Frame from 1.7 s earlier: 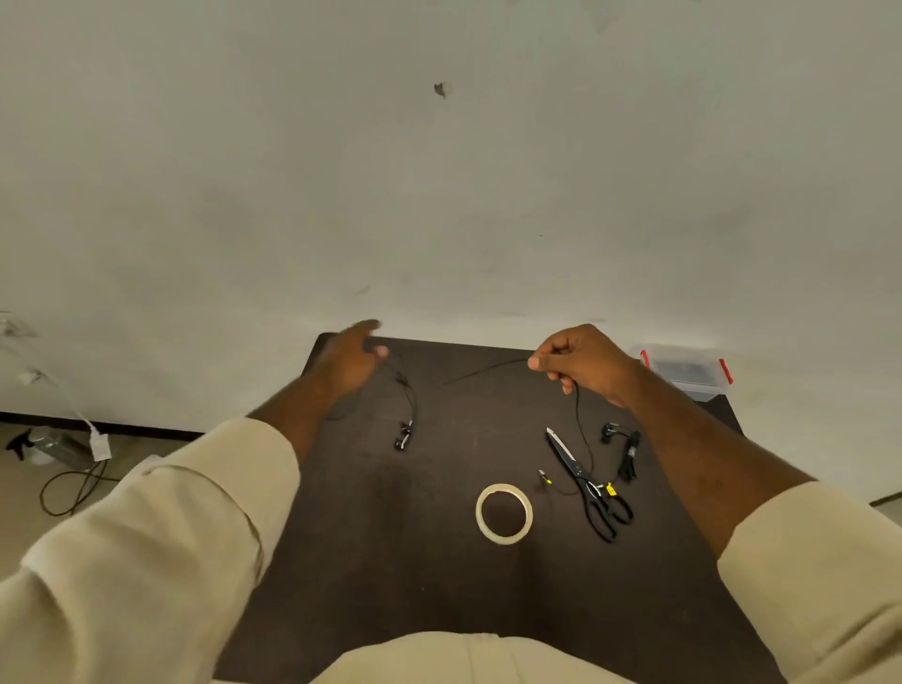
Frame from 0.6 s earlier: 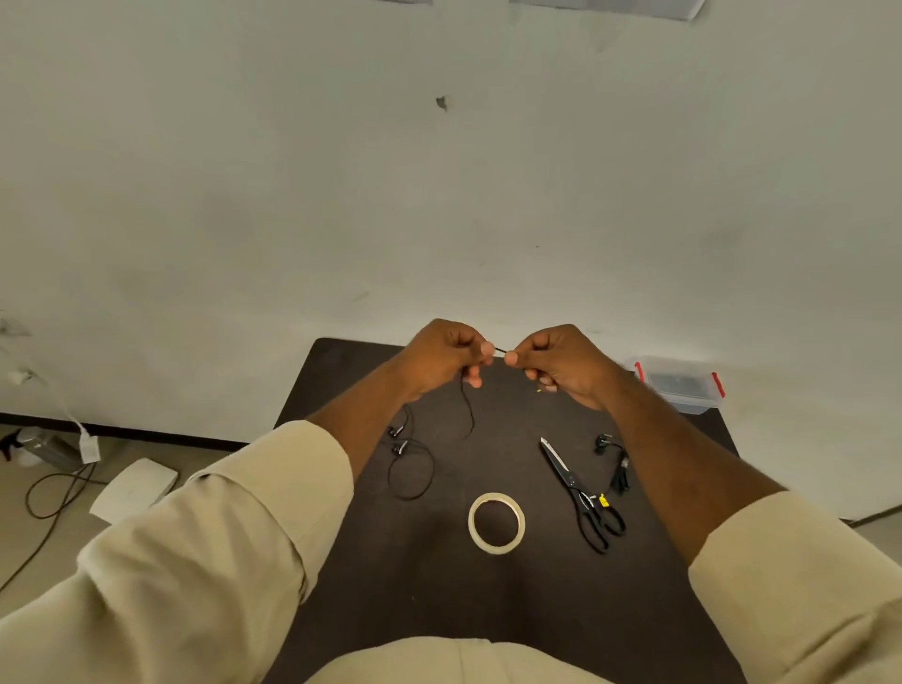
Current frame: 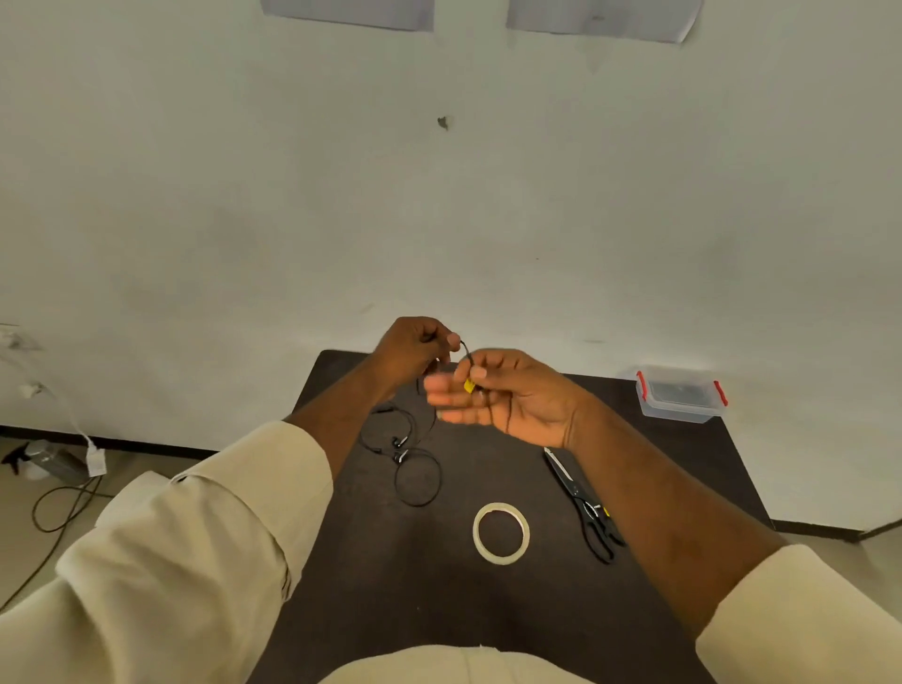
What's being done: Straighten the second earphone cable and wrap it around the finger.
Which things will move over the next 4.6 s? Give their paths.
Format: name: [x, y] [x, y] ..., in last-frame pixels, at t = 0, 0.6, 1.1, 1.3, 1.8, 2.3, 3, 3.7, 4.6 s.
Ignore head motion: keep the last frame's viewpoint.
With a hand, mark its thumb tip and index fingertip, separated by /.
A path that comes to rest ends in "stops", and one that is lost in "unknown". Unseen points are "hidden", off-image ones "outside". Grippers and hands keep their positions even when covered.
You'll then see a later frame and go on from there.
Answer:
black earphone cable with yellow tag: [448, 355] [463, 357] [490, 327] [488, 333] [499, 346] [483, 339] [499, 346] [495, 369] [488, 342]
left hand: [450, 343]/[455, 350] [458, 365]/[457, 363] [492, 301]/[496, 299] [481, 307]/[495, 303] [480, 369]/[479, 370] [490, 294]/[491, 300] [490, 357]/[486, 376] [491, 301]/[497, 308] [464, 330]/[469, 323]
right hand: [465, 374]/[446, 378] [497, 339]/[488, 326] [481, 351]/[461, 342] [482, 324]/[449, 309] [497, 306]/[485, 290] [477, 355]/[457, 350] [484, 311]/[469, 298] [489, 345]/[455, 338] [478, 354]/[467, 349]

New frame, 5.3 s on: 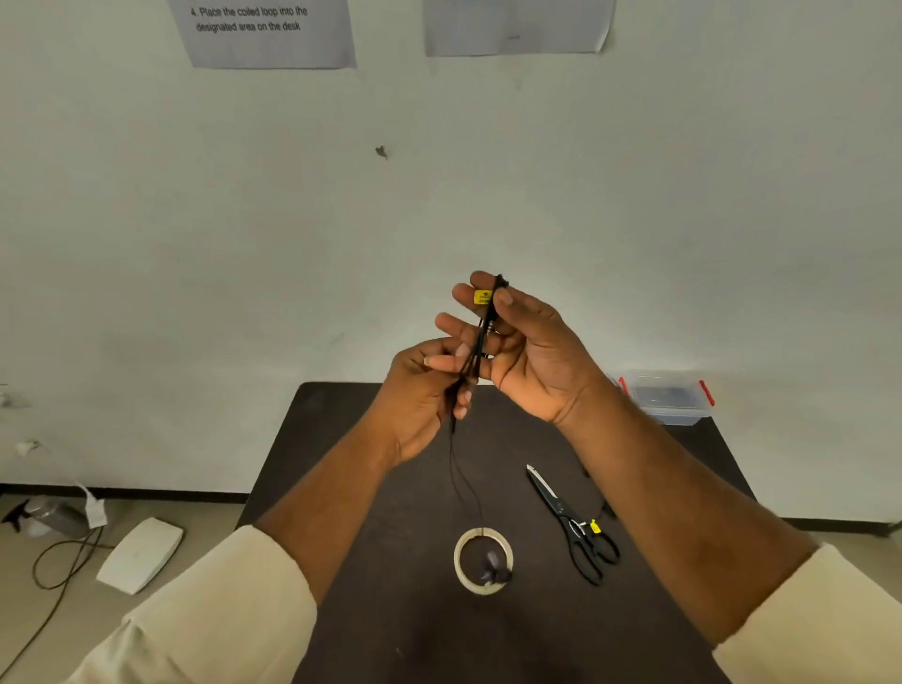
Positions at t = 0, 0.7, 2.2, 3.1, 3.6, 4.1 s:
black earphone cable with yellow tag: [479, 343] [468, 373] [487, 372] [459, 378] [466, 397] [473, 409]
left hand: [470, 352]/[483, 361] [454, 387]/[452, 393] [471, 357]/[493, 368] [465, 386]/[467, 379] [463, 390]/[482, 404] [457, 403]/[466, 424]
right hand: [492, 298]/[462, 282] [464, 389]/[459, 396] [490, 341]/[469, 338] [483, 366]/[469, 358] [484, 371]/[474, 365] [505, 386]/[504, 357]

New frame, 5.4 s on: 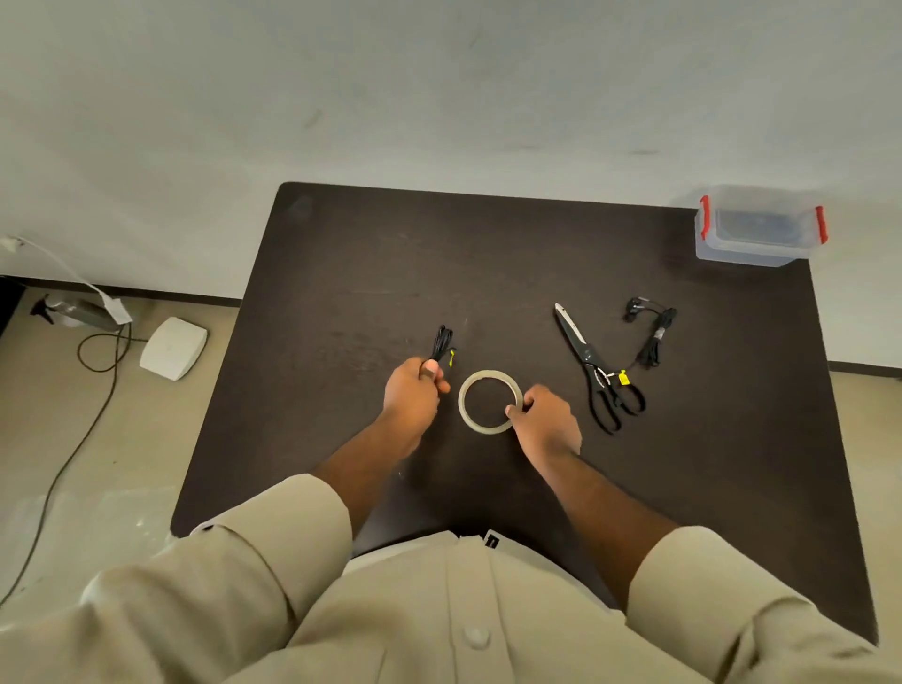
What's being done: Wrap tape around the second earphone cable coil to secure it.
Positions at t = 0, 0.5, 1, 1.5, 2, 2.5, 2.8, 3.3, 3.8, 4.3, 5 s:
black earphone cable with yellow tag: [440, 350] [465, 292] [425, 231] [403, 218] [439, 236] [417, 243] [417, 244] [368, 176] [458, 134] [437, 147] [425, 189]
roll of clear tape: [490, 402] [489, 361] [468, 325] [461, 286] [468, 306] [459, 296] [456, 294] [496, 258] [466, 314] [460, 311] [492, 291]
left hand: [425, 364]/[439, 378] [450, 307]/[458, 325] [418, 249]/[440, 272] [406, 243]/[434, 243] [429, 264]/[458, 266] [413, 260]/[435, 263] [411, 272]/[432, 264] [365, 197]/[394, 214] [440, 157]/[435, 191] [421, 164]/[423, 199] [411, 210]/[439, 239]
right hand: [507, 404]/[523, 408] [479, 350]/[484, 335] [505, 340]/[485, 312] [489, 317]/[490, 259] [502, 289]/[492, 276] [494, 272]/[492, 266] [500, 272]/[486, 230] [510, 270]/[511, 272] [479, 303]/[457, 297] [471, 303]/[453, 287] [496, 269]/[516, 220]

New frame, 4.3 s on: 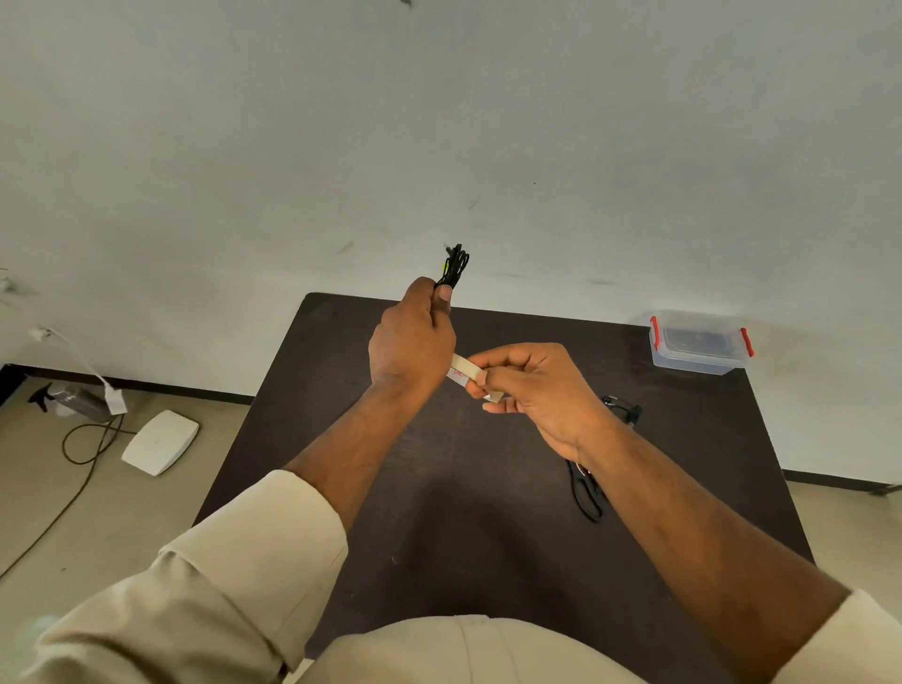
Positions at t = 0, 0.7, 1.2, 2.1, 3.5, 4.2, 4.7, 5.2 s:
black earphone cable with yellow tag: [451, 272] [440, 299] [479, 305] [461, 325] [459, 328] [460, 322] [441, 342] [393, 324]
roll of clear tape: [469, 375] [488, 363] [492, 365] [473, 358] [468, 357] [466, 362] [445, 374] [401, 366]
left hand: [440, 283]/[438, 305] [429, 313]/[449, 334] [475, 320]/[483, 340] [450, 342]/[454, 340] [444, 347]/[454, 342] [445, 340]/[449, 340] [425, 350]/[427, 352] [383, 343]/[386, 348]
right hand: [473, 378]/[460, 366] [492, 352]/[505, 321] [489, 346]/[497, 330] [456, 356]/[471, 342] [447, 366]/[464, 326] [470, 340]/[462, 336] [453, 342]/[445, 356] [419, 349]/[402, 366]

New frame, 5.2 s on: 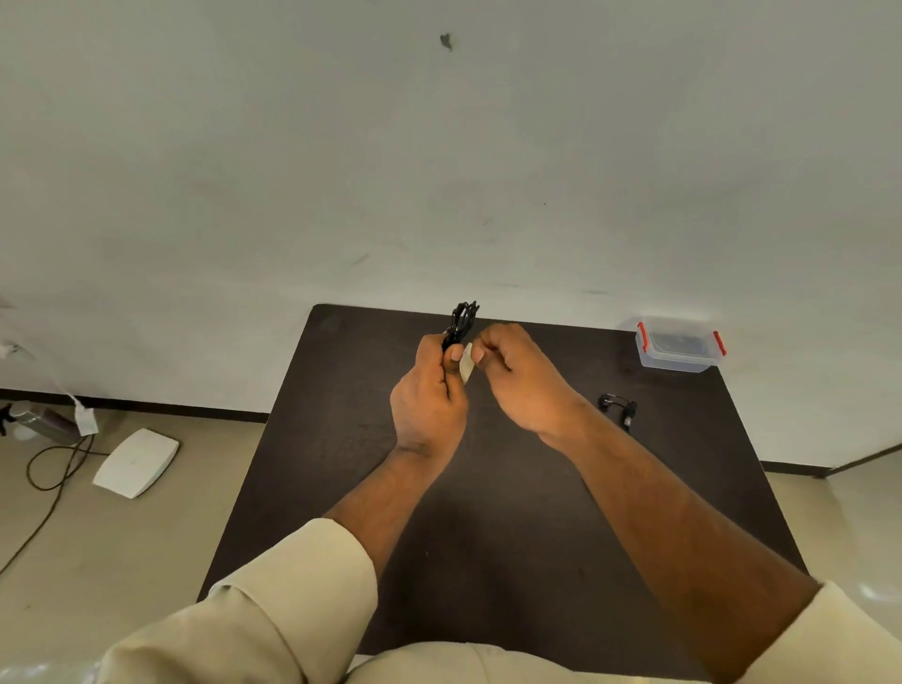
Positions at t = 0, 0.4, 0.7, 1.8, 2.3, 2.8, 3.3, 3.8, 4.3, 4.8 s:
black earphone cable with yellow tag: [458, 327] [482, 361] [500, 369] [524, 367] [519, 372] [527, 371] [538, 369] [544, 333] [547, 337] [547, 363]
roll of clear tape: [467, 364] [494, 419] [506, 414] [514, 416] [521, 408] [527, 397] [536, 405] [551, 375] [552, 311] [541, 311]
left hand: [455, 343]/[446, 349] [485, 365]/[491, 388] [503, 370]/[506, 392] [517, 365]/[524, 388] [516, 362]/[530, 367] [518, 366]/[505, 322] [532, 360]/[545, 372] [550, 389]/[551, 389] [547, 359]/[550, 359] [526, 299]/[540, 327]
right hand: [480, 349]/[471, 363] [506, 361]/[499, 375] [530, 375]/[528, 377] [521, 376]/[514, 365] [534, 369]/[528, 372] [527, 378]/[518, 366] [534, 369]/[526, 376] [560, 333]/[552, 344] [553, 347]/[555, 346] [557, 365]/[546, 360]

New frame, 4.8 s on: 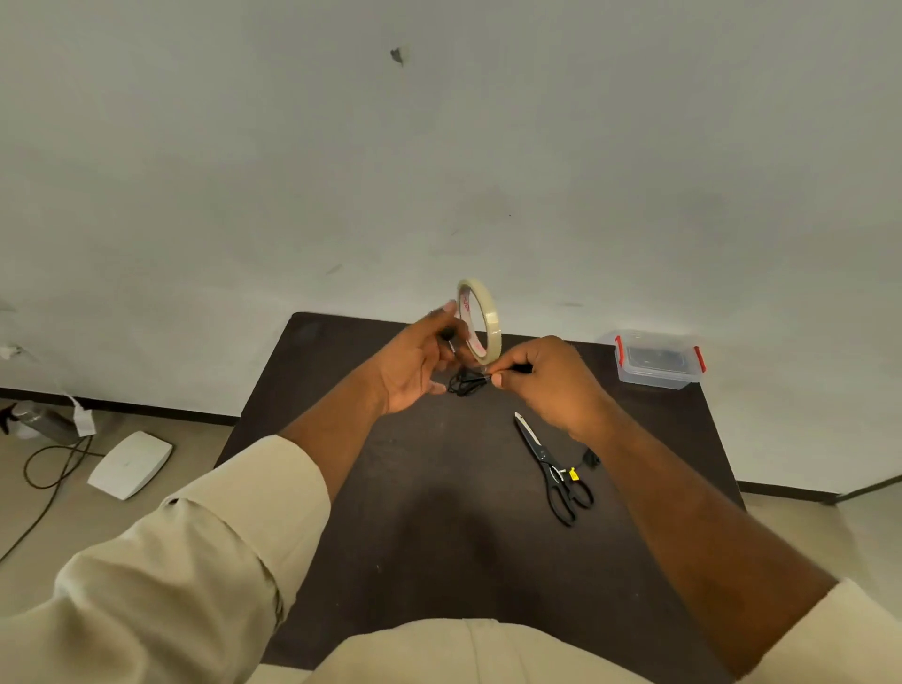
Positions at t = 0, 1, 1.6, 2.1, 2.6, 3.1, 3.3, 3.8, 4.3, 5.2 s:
black earphone cable with yellow tag: [483, 375] [501, 348] [473, 381] [489, 383] [481, 405] [457, 418] [432, 413] [442, 386] [462, 394] [475, 386]
roll of clear tape: [478, 322] [501, 397] [483, 430] [483, 430] [465, 370] [459, 370] [458, 363] [477, 412] [481, 428] [472, 382]
left hand: [460, 310]/[480, 339] [466, 382]/[522, 300] [486, 385]/[482, 383] [467, 388]/[465, 380] [473, 409]/[459, 372] [462, 425]/[454, 426] [452, 403]/[447, 408] [433, 397]/[443, 391] [450, 394]/[460, 399] [470, 390]/[479, 409]
right hand: [493, 377]/[482, 372] [516, 346]/[506, 337] [479, 380]/[476, 377] [481, 355]/[475, 383] [478, 391]/[463, 401] [449, 397]/[445, 394] [459, 391]/[462, 388] [522, 405]/[489, 385] [462, 406]/[453, 420] [484, 384]/[482, 384]

